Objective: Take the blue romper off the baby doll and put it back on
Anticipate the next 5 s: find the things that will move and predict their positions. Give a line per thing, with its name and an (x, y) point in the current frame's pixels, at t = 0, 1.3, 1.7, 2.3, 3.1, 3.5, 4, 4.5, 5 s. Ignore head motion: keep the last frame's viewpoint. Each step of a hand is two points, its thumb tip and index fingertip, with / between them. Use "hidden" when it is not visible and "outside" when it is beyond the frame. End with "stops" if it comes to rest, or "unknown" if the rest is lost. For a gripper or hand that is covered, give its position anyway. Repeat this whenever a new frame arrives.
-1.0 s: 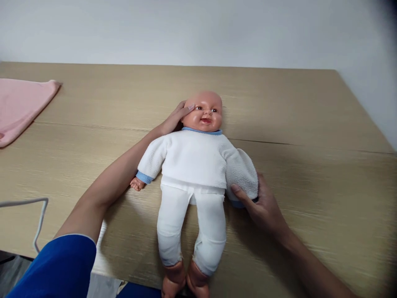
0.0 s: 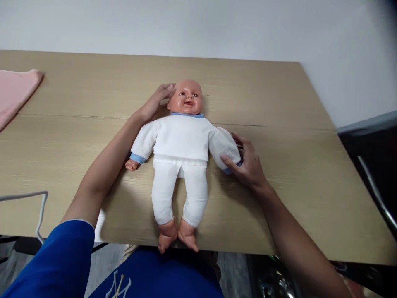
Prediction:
blue romper: hidden (202, 234) (203, 240) (195, 250) outside (198, 297) outside outside (189, 278)
left hand: (171, 82)/(172, 85) (185, 243)/(184, 230) (193, 229)/(187, 221) (164, 261)/(168, 249) outside/(192, 292) outside/(189, 266) outside/(187, 267) outside/(174, 286) outside/(176, 271)
right hand: (220, 155)/(229, 134) (212, 233)/(214, 222) (213, 250)/(210, 239) (222, 264)/(225, 262) unknown

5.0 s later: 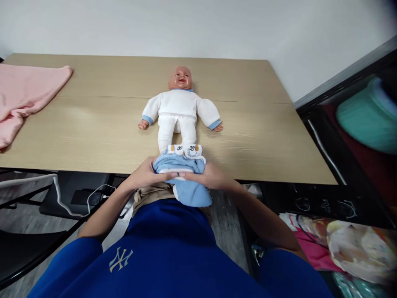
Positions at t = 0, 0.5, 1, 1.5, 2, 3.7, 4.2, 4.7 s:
baby doll: (178, 111) (178, 111) (178, 111) (178, 111) (178, 111) (178, 111) (180, 101) (180, 104)
blue romper: (183, 172) (181, 165) (181, 158) (179, 162) (182, 152) (189, 146) stops
left hand: (177, 178)/(175, 173) (170, 157)/(170, 159) (171, 150)/(169, 150) (165, 157)/(164, 148) (164, 147)/(165, 140) (178, 146)/(179, 138) (183, 151)/(184, 151) (190, 136)/(190, 140)
right hand: (179, 176)/(172, 164) (180, 156)/(179, 154) (179, 149)/(177, 140) (176, 156)/(174, 140) (180, 145)/(178, 140) (201, 131)/(192, 138) (200, 148)/(197, 148) (203, 158)/(196, 155)

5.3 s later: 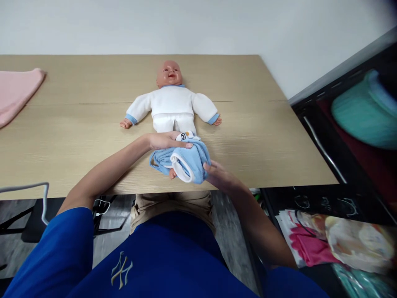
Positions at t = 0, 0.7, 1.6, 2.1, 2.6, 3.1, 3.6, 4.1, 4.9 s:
blue romper: (184, 158) (188, 162) (188, 163) (187, 159) (186, 153) (190, 149) (183, 150) (178, 146) (175, 135)
left hand: (195, 148)/(191, 155) (196, 165)/(191, 162) (189, 162)/(191, 145) (184, 160)/(189, 155) (187, 157)/(177, 150) (192, 154)/(188, 144) (173, 156)/(163, 148) (159, 137)/(153, 138) (159, 118)/(153, 120)
right hand: (198, 163)/(185, 162) (205, 161)/(204, 154) (204, 164)/(205, 157) (200, 162)/(205, 150) (202, 156)/(202, 153) (202, 156)/(204, 149) (201, 136)/(198, 138) (191, 126)/(193, 126) (187, 112)/(190, 114)

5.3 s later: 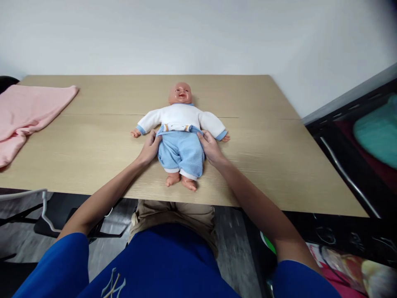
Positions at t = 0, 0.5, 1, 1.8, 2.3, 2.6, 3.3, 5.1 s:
baby doll: (181, 127) (179, 128) (179, 127) (178, 128) (178, 130) (179, 130) (178, 130) (170, 129)
blue romper: (181, 148) (178, 147) (179, 145) (178, 141) (178, 143) (179, 142) (179, 144) (172, 144)
left hand: (162, 133)/(160, 138) (163, 127)/(159, 131) (160, 123)/(158, 130) (159, 124)/(155, 129) (159, 121)/(161, 121) (158, 123)/(160, 123) (155, 119)/(157, 125) (145, 117)/(147, 124)
right hand: (197, 132)/(197, 136) (192, 132)/(200, 135) (195, 128)/(196, 131) (198, 127)/(194, 126) (198, 129)/(193, 128) (203, 126)/(200, 126) (196, 133)/(206, 127) (161, 121)/(167, 119)

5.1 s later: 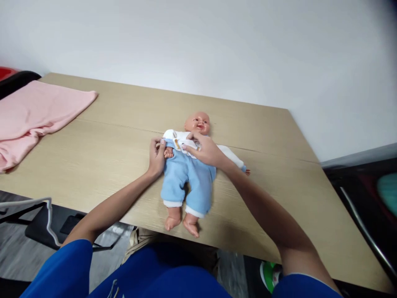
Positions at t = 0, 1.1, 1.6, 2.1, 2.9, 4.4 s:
right hand: (181, 147)/(187, 144) (196, 137)/(200, 138) (200, 137)/(203, 138) (197, 137)/(199, 137) (213, 148)/(216, 151) (215, 162)/(211, 156)

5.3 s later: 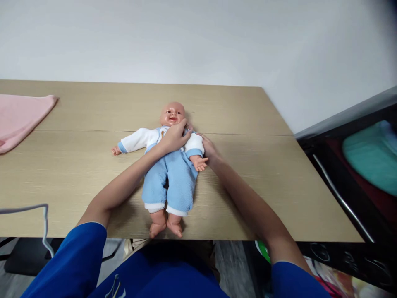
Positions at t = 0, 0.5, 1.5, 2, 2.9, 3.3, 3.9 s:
left hand: (190, 132)/(190, 131) (183, 133)/(188, 130) (166, 137)/(166, 135) (149, 148)/(145, 150) (164, 236)/(152, 205) (163, 236)/(154, 211) (179, 224)/(180, 207)

